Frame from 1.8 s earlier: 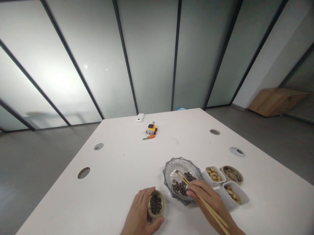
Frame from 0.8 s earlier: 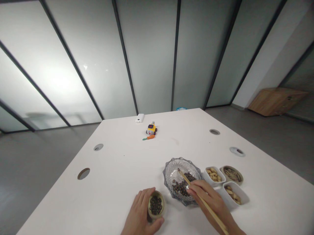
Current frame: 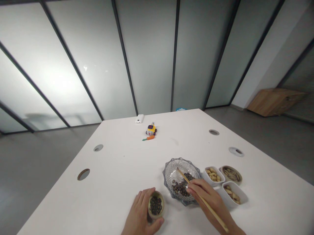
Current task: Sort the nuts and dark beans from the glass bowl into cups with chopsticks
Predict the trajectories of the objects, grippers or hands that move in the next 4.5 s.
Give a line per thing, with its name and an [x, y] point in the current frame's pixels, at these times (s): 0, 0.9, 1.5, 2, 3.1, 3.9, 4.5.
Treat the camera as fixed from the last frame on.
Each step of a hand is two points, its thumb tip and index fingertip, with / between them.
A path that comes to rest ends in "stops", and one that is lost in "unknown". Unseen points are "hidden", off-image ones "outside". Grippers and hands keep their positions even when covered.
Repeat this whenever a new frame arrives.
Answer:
pair of wooden chopsticks: [202, 198] [209, 202] [203, 203] [202, 204] [211, 201] [206, 206] [207, 206]
right hand: [190, 190]/[187, 189] [198, 194]/[194, 201] [189, 196]/[186, 199] [187, 198]/[184, 199] [195, 193]/[191, 195] [192, 197]/[187, 202] [193, 197]/[189, 200]

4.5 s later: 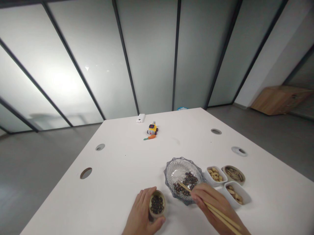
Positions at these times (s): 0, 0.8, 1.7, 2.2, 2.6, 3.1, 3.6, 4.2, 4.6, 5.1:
pair of wooden chopsticks: [209, 206] [210, 198] [211, 209] [203, 201] [203, 203] [205, 202] [203, 201] [214, 228] [211, 209] [214, 207]
right hand: [194, 196]/[190, 200] [196, 191]/[193, 191] [195, 197]/[193, 197] [192, 194]/[190, 191] [193, 195]/[189, 191] [195, 194]/[191, 191] [193, 194]/[190, 192] [200, 215]/[195, 215] [200, 202]/[197, 196] [203, 199]/[199, 194]

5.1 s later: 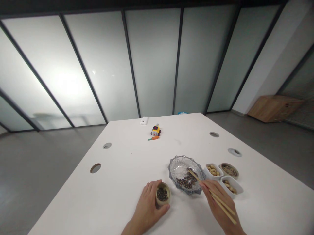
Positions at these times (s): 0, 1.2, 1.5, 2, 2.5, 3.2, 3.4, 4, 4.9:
right hand: [203, 187]/[199, 185] [205, 187]/[203, 185] [205, 187]/[203, 185] [205, 184]/[202, 183] [198, 182]/[196, 181] [204, 184]/[200, 183] [203, 188]/[199, 192] [199, 182]/[196, 181] [201, 184]/[198, 182]

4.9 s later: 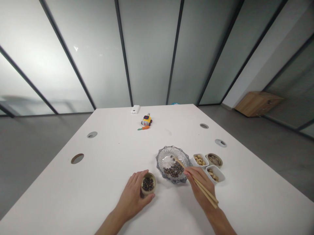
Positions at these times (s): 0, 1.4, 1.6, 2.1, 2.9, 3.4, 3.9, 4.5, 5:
pair of wooden chopsticks: [196, 181] [191, 180] [193, 180] [192, 182] [193, 182] [195, 184] [190, 178] [198, 179] [198, 182]
right hand: [187, 174]/[184, 172] [183, 174]/[179, 173] [182, 174]/[180, 174] [183, 175]/[180, 175] [184, 174]/[180, 174] [185, 176]/[181, 179] [182, 172]/[179, 171] [195, 172]/[188, 175] [187, 174]/[185, 178]

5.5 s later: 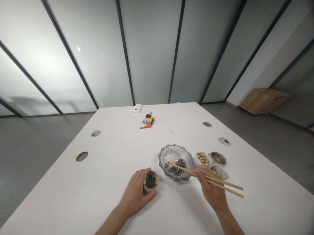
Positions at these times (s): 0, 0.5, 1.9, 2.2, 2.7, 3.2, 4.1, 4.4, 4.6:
pair of wooden chopsticks: [205, 178] [206, 184] [204, 183] [202, 185] [199, 185] [196, 185] [204, 200] [188, 208] [178, 212]
right hand: [195, 170]/[190, 173] [196, 174]/[190, 177] [197, 174]/[191, 179] [192, 176]/[188, 179] [187, 176]/[183, 179] [184, 178]/[182, 179] [202, 199]/[195, 200] unknown

